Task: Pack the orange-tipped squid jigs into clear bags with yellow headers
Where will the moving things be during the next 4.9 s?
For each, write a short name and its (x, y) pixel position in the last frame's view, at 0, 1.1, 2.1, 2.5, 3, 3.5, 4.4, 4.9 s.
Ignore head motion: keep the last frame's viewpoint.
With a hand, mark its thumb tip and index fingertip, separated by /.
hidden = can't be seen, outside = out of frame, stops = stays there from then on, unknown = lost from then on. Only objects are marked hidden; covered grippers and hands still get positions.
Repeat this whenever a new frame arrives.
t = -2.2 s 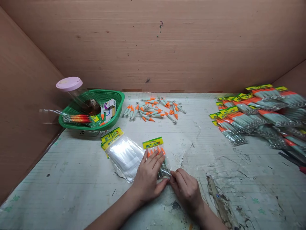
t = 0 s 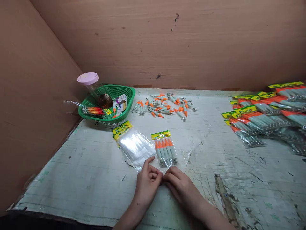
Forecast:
clear yellow-header bag of five jigs: (164, 151) (164, 150) (168, 160) (168, 160) (277, 116) (255, 112) stops
clear bag with yellow header: (134, 145) (134, 145) (134, 145) (134, 145) (129, 143) (125, 141) (135, 135) (130, 135)
left hand: (160, 173)/(154, 158) (162, 176)/(170, 178) (157, 170)/(159, 177) (166, 165)/(160, 172) unknown
right hand: (169, 179)/(164, 183) (188, 177)/(177, 173) (180, 171)/(179, 177) (175, 167)/(179, 171) (296, 112)/(290, 112) (225, 130)/(223, 127) (160, 120)/(160, 122) (166, 129)/(168, 128)

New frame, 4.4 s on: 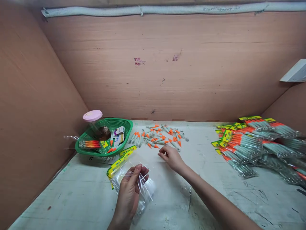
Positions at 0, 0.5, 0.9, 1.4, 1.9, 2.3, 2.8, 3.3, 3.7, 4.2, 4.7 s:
clear bag with yellow header: (132, 171) (126, 172) (126, 171) (125, 172) (127, 174) (127, 174) (137, 175) (139, 172) (139, 170) (136, 171) (142, 176)
orange-tipped squid jig: hidden (162, 164) (165, 171) (165, 170) (177, 188) (174, 188) (104, 143) stops
orange-tipped squid jig: hidden hidden (172, 145) (172, 145) (172, 145) (172, 145) (172, 145) (174, 149) (174, 163) (168, 201) (160, 194)
left hand: (141, 167)/(139, 167) (132, 166)/(131, 167) (130, 166)/(129, 165) (130, 165)/(130, 165) (135, 167)/(134, 166) (137, 167)/(136, 167) (147, 171)/(148, 172) (147, 172)/(149, 170) (146, 172)/(148, 170) (141, 169)/(145, 166) (144, 170)/(150, 170)
right hand: (156, 153)/(157, 154) (163, 161)/(164, 161) (164, 181)/(164, 177) (162, 178)/(162, 177) (197, 199)/(186, 191) (194, 193)/(183, 188) (139, 144)/(138, 139) (175, 152)/(177, 153) (182, 175)/(175, 171) (186, 221)/(173, 214) (175, 212)/(161, 207)

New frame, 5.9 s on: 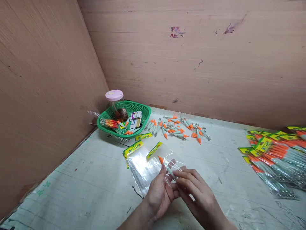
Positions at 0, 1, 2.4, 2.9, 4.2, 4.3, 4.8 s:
orange-tipped squid jig: (166, 169) (164, 172) (158, 167) (157, 166) (159, 168) stops
orange-tipped squid jig: hidden hidden (188, 156) (193, 160) (192, 198) (193, 198) (192, 203)
left hand: (164, 163)/(175, 162) (164, 167)/(172, 158) (156, 161)/(159, 153) (156, 160)/(159, 153) (160, 160)/(163, 155) (161, 161)/(164, 156) (163, 162)/(165, 157)
right hand: (181, 185)/(175, 186) (188, 188)/(184, 183) (194, 169)/(189, 161) (204, 173)/(198, 166) outside/(207, 211) (226, 226)/(208, 209) outside/(207, 216)

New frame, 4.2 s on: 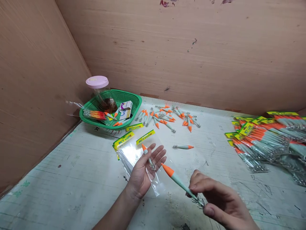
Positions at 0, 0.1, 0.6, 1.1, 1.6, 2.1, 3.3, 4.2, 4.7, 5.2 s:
clear bag with yellow header: (153, 155) (154, 156) (155, 157) (158, 160) (159, 159) (154, 158) (154, 157) (159, 159) (156, 161) (155, 159)
orange-tipped squid jig: (149, 157) (150, 157) (151, 158) (154, 160) (159, 164) (152, 160) (152, 159) (156, 163) (154, 164) (152, 161)
orange-tipped squid jig: (181, 183) (182, 183) (181, 188) (178, 199) (168, 162) (156, 157) (155, 157) (160, 160) (157, 160) (155, 159)
orange-tipped squid jig: (183, 147) (183, 147) (183, 147) (183, 147) (183, 147) (183, 147) (176, 174) (164, 157) (160, 156) (159, 155)
orange-tipped squid jig: hidden hidden hidden hidden hidden hidden hidden hidden (193, 131) (188, 126)
left hand: (151, 149)/(154, 145) (152, 150)/(155, 145) (154, 151)/(156, 147) (158, 154)/(160, 150) (163, 157)/(165, 150) (155, 153)/(155, 145) (154, 151)/(157, 146) (161, 158)/(162, 149) (158, 155)/(159, 149) (157, 154)/(157, 147)
right hand: (207, 210)/(194, 193) (211, 205)/(195, 192) (214, 210)/(194, 197) outside/(183, 220) (184, 184)/(177, 171) (200, 166)/(196, 160) (185, 193)/(177, 179) (181, 172)/(175, 172) (190, 130)/(193, 131) (184, 128)/(186, 126)

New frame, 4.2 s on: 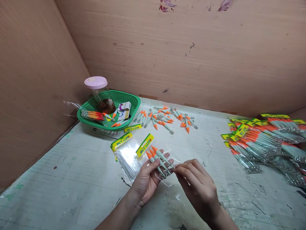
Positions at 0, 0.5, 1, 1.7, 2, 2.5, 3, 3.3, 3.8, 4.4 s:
clear bag with yellow header: (157, 160) (155, 161) (153, 160) (150, 157) (151, 158) (153, 159) (156, 161) (154, 160) (150, 158) (127, 146)
orange-tipped squid jig: (154, 164) (152, 164) (150, 162) (146, 160) (148, 161) (150, 162) (153, 166) (149, 164) (146, 163) (123, 150)
orange-tipped squid jig: (158, 161) (156, 161) (153, 160) (150, 156) (152, 158) (154, 159) (157, 163) (153, 161) (149, 159) (126, 148)
orange-tipped squid jig: (163, 158) (159, 157) (157, 156) (152, 153) (154, 155) (156, 155) (160, 160) (156, 158) (152, 156) (128, 145)
orange-tipped squid jig: hidden (191, 132) (186, 127) (179, 141) (181, 187) (167, 161) (164, 157) (160, 155) (155, 153) (131, 141)
orange-tipped squid jig: hidden hidden hidden hidden hidden hidden hidden hidden (154, 131) (153, 148)
left hand: (160, 159)/(161, 150) (157, 156)/(158, 150) (156, 154)/(156, 148) (151, 152)/(151, 145) (153, 152)/(154, 147) (155, 154)/(155, 146) (159, 158)/(161, 149) (154, 153)/(156, 147) (155, 155)/(151, 146) (129, 143)/(126, 132)
right hand: (178, 173)/(173, 173) (188, 131)/(190, 133) (182, 129)/(184, 127) (191, 158)/(181, 153) (197, 204)/(188, 205) (185, 179)/(175, 173) (184, 183)/(174, 178) (169, 132)/(170, 134) (166, 129)/(167, 128) (165, 155)/(160, 153)

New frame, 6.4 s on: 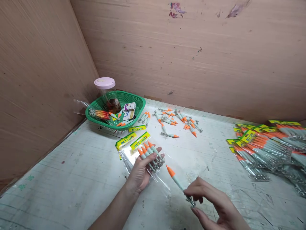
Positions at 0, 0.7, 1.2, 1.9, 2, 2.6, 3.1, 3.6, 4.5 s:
clear bag with yellow header: (150, 157) (155, 159) (158, 161) (160, 162) (160, 162) (161, 163) (159, 163) (161, 165) (166, 172)
orange-tipped squid jig: (146, 160) (151, 164) (154, 167) (156, 168) (156, 168) (156, 170) (155, 171) (156, 175) (159, 178)
orange-tipped squid jig: (150, 158) (155, 161) (158, 165) (160, 166) (160, 166) (160, 168) (159, 170) (160, 173) (164, 176)
orange-tipped squid jig: (153, 155) (158, 159) (162, 161) (164, 164) (164, 164) (164, 166) (163, 167) (164, 170) (168, 174)
orange-tipped squid jig: (156, 152) (161, 156) (165, 159) (168, 161) (168, 161) (168, 164) (167, 165) (168, 168) (172, 171)
orange-tipped squid jig: (179, 184) (176, 166) (176, 166) (174, 163) (174, 164) (174, 167) (173, 166) (174, 169) (177, 172)
left hand: (157, 153)/(152, 143) (164, 157)/(158, 146) (160, 155)/(162, 149) (164, 156)/(166, 151) (165, 157)/(166, 151) (170, 163)/(167, 157) (168, 162)/(165, 155) (170, 166)/(167, 157) (172, 166)/(170, 163)
right hand: (197, 204)/(188, 195) (191, 184)/(186, 172) (187, 188)/(187, 181) (190, 187)/(183, 180) (191, 187)/(185, 180) (186, 187)/(182, 178) (187, 188)/(181, 179) (189, 190)/(186, 182) (190, 198)/(189, 187)

